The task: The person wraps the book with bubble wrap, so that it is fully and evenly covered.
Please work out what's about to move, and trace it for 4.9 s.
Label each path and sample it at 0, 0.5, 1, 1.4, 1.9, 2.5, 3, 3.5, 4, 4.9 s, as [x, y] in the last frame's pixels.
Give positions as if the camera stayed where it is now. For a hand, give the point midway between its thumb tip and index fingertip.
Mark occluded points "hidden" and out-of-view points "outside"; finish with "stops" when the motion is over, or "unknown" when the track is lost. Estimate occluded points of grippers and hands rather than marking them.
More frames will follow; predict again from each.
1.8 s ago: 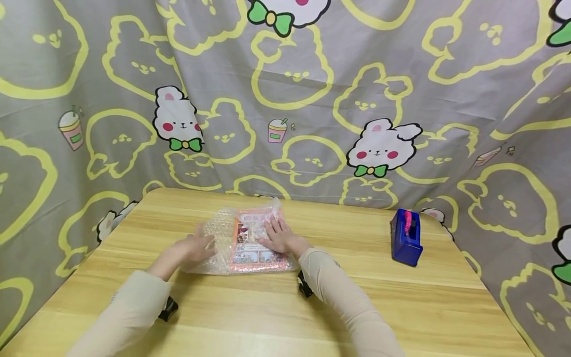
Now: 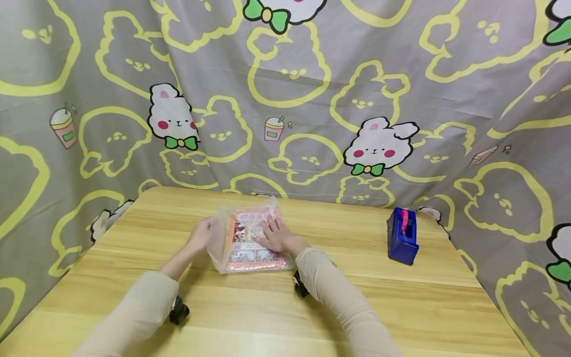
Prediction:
left hand: [219, 224] [240, 227] [250, 244] [247, 240] [246, 224] [248, 227] [249, 226] [252, 227] [258, 242] [256, 241]

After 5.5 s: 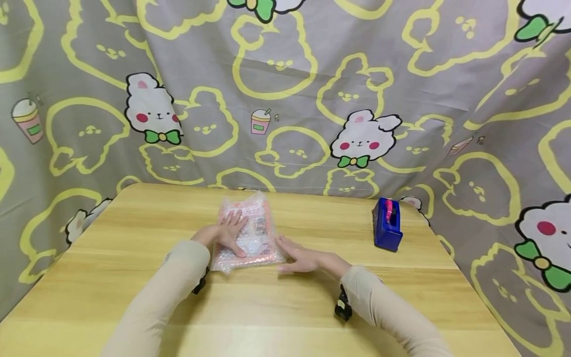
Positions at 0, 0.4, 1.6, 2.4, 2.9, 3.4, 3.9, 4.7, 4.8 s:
right hand: [276, 253] [311, 253] [389, 226] [396, 224] stops

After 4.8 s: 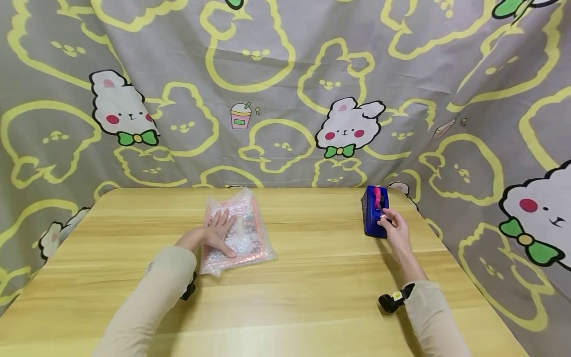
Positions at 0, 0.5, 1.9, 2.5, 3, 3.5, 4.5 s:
right hand: [384, 216] [382, 216] [391, 226] [382, 219] stops

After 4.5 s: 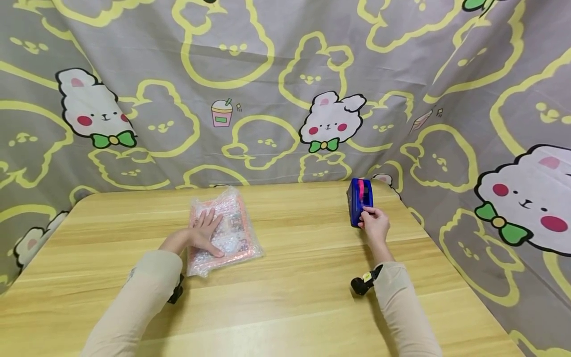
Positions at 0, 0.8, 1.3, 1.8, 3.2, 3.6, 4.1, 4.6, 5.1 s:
strip of clear tape: [364, 210] [363, 210] [364, 211] [339, 211] [264, 222] [258, 223] [241, 227] [233, 232] [233, 235]
right hand: [365, 212] [365, 213] [366, 213] [339, 213] [262, 223] [258, 223] [244, 226] [236, 232] [236, 234]

